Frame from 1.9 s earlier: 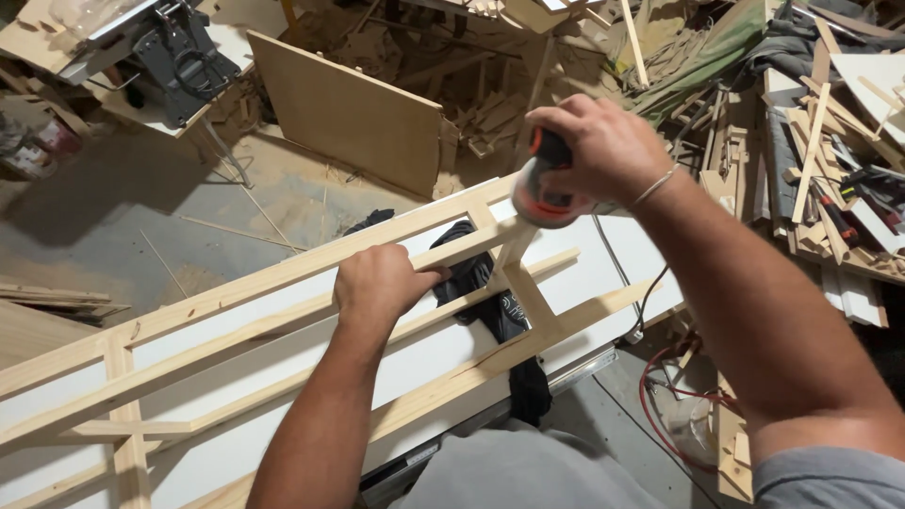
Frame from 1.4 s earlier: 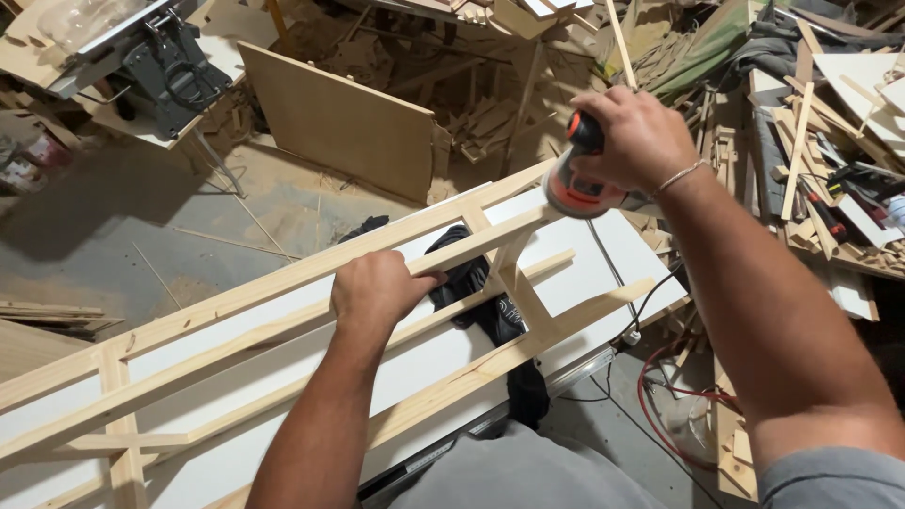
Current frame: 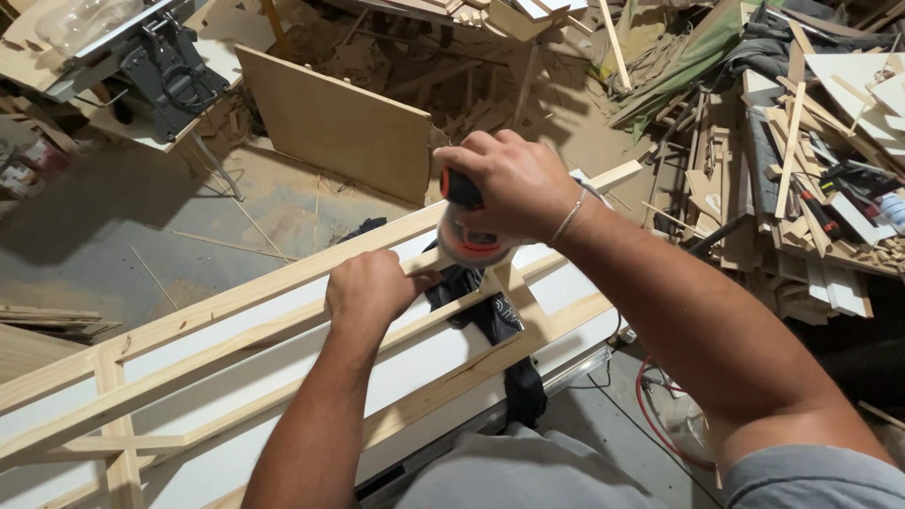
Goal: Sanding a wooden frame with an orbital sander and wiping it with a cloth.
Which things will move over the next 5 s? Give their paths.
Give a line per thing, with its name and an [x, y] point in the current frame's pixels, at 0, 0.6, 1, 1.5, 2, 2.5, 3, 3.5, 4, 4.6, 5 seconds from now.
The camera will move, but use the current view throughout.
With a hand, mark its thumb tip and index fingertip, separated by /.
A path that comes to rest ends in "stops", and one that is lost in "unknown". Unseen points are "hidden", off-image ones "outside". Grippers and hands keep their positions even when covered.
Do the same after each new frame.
orange and black orbital sander: [474, 223] [533, 189] [597, 159] [548, 191] [474, 225] [495, 214] [598, 163] [569, 184] [484, 223] [548, 189] [634, 152]
right hand: [465, 225]/[442, 160] [531, 195]/[515, 130] [593, 153]/[589, 86] [539, 190]/[536, 129] [465, 226]/[443, 164] [496, 218]/[474, 151] [590, 155]/[590, 86] [564, 173]/[555, 110] [481, 223]/[457, 157] [542, 185]/[532, 124] [630, 140]/[635, 77]

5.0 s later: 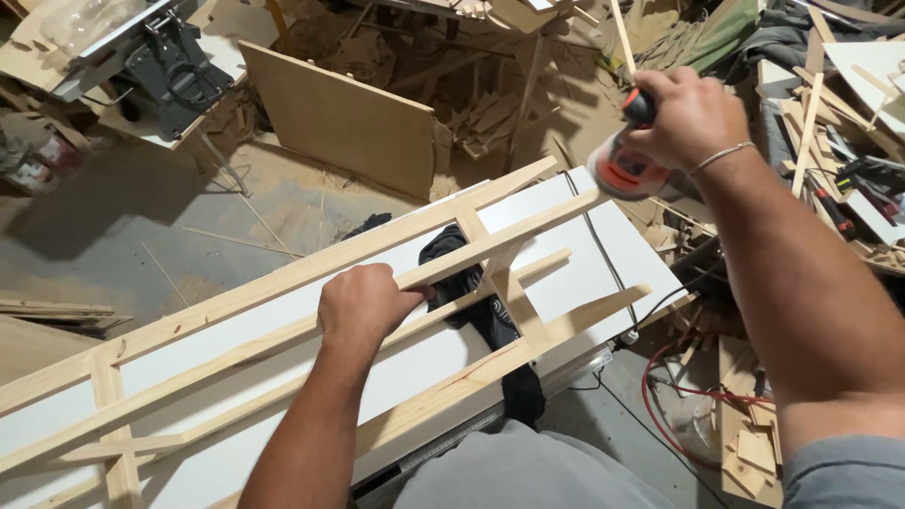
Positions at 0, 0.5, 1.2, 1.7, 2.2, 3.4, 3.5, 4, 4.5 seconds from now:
orange and black orbital sander: [631, 153] [570, 187] [467, 232] [361, 291] [391, 270] [628, 166] [626, 169] [587, 174] [683, 164]
long pine wooden frame: [297, 356] [297, 358] [299, 363] [307, 376] [307, 372] [308, 361] [309, 358] [306, 350] [294, 324]
left hand: [431, 291]/[388, 298] [420, 287]/[387, 290] [387, 302]/[357, 295] [298, 351]/[271, 335] [311, 341]/[258, 358] [315, 343]/[268, 336] [315, 344]/[272, 336] [420, 433]/[390, 381] [368, 381]/[341, 373]
right hand: [626, 141]/[632, 75] [566, 186]/[564, 125] [468, 237]/[437, 167] [359, 298]/[305, 239] [391, 272]/[332, 209] [630, 162]/[624, 90] [627, 165]/[616, 98] [585, 177]/[574, 108] [692, 180]/[722, 79]

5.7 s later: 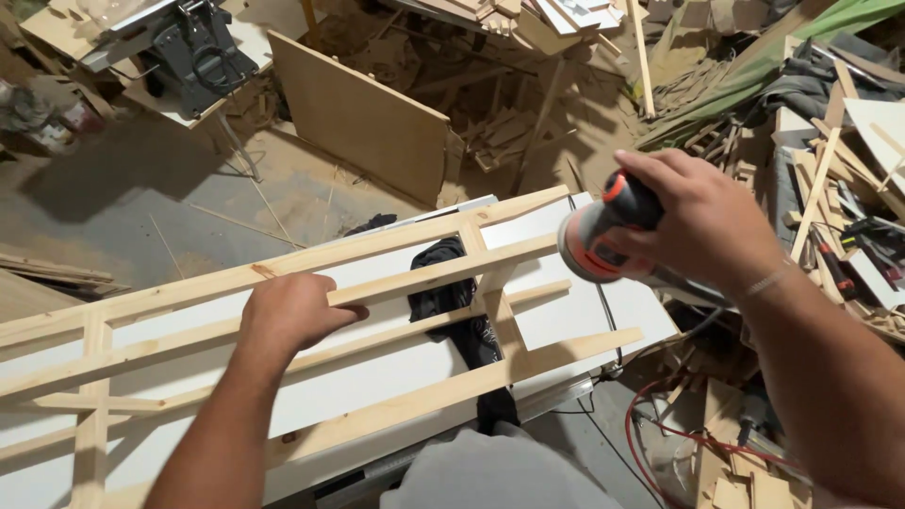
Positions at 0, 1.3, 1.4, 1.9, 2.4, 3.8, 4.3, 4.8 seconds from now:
orange and black orbital sander: [607, 233] [532, 214] [526, 214] [480, 226] [439, 246] [541, 222] [485, 240] [420, 269]
left hand: [366, 312]/[323, 316] [356, 301]/[327, 293] [356, 302]/[328, 294] [359, 301]/[328, 291] [359, 312]/[329, 305] [359, 313]/[329, 305] [361, 319]/[330, 311] [361, 322]/[328, 313]
right hand: [615, 241]/[617, 156] [531, 211]/[524, 145] [526, 215]/[518, 149] [481, 229]/[464, 160] [437, 254]/[413, 186] [541, 225]/[532, 159] [486, 250]/[468, 184] [415, 275]/[390, 205]

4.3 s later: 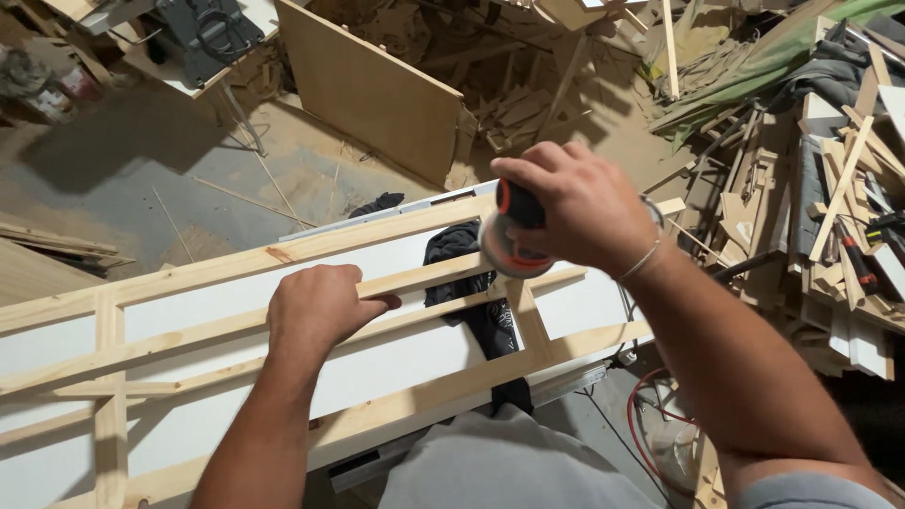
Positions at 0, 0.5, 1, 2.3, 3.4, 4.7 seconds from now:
orange and black orbital sander: [518, 230] [451, 259] [576, 213] [604, 208] [584, 213] [559, 217]
right hand: [518, 240]/[503, 171] [445, 264]/[423, 191] [578, 219]/[571, 152] [603, 210]/[602, 140] [586, 214]/[579, 143] [558, 216]/[548, 149]

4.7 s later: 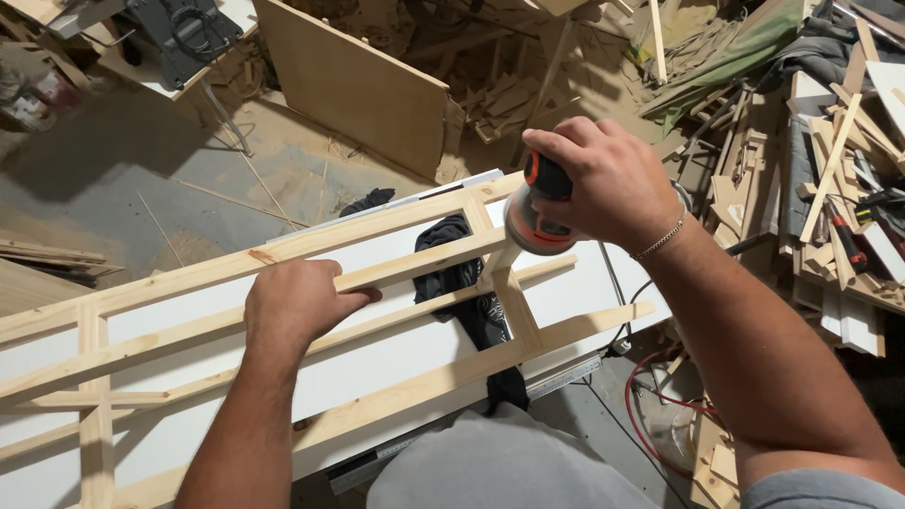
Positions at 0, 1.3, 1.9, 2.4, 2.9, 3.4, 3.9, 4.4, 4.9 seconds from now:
orange and black orbital sander: [543, 208] [393, 260] [539, 205] [642, 174] [598, 186] [569, 197] [542, 203] [528, 210] [623, 181]
left hand: [366, 303]/[336, 288] [372, 305]/[334, 294] [364, 308]/[335, 303] [376, 289]/[324, 301] [378, 289]/[325, 298] [380, 289]/[327, 297] [360, 305]/[335, 288] [361, 300]/[334, 286] [380, 286]/[324, 300]
right hand: [542, 207]/[529, 138] [390, 256]/[361, 188] [541, 209]/[526, 137] [641, 163]/[647, 101] [596, 178]/[591, 114] [566, 193]/[555, 125] [541, 201]/[530, 135] [526, 211]/[506, 147] [624, 181]/[618, 113]

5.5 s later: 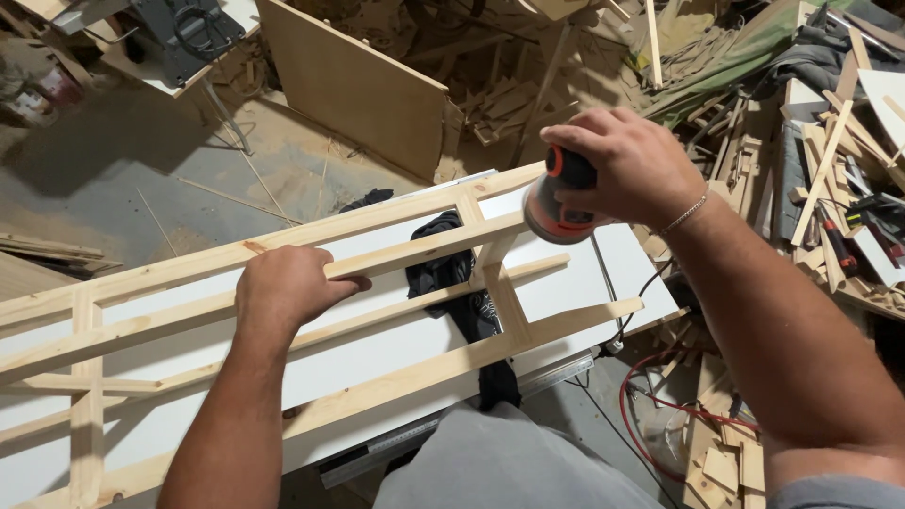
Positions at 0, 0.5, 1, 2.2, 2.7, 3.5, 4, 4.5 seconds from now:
orange and black orbital sander: [563, 197] [511, 211] [413, 240] [601, 178] [596, 185] [480, 217] [588, 187] [651, 169]
left hand: [351, 294]/[327, 284] [354, 294]/[329, 285] [351, 292]/[329, 280] [356, 298]/[331, 283] [374, 281]/[320, 290] [350, 298]/[329, 284] [369, 289]/[314, 299] [405, 384]/[399, 323]
right hand: [561, 200]/[548, 135] [511, 213]/[485, 151] [403, 244]/[373, 185] [598, 182]/[604, 116] [586, 178]/[591, 111] [476, 221]/[460, 151] [590, 184]/[579, 118] [648, 162]/[662, 97]

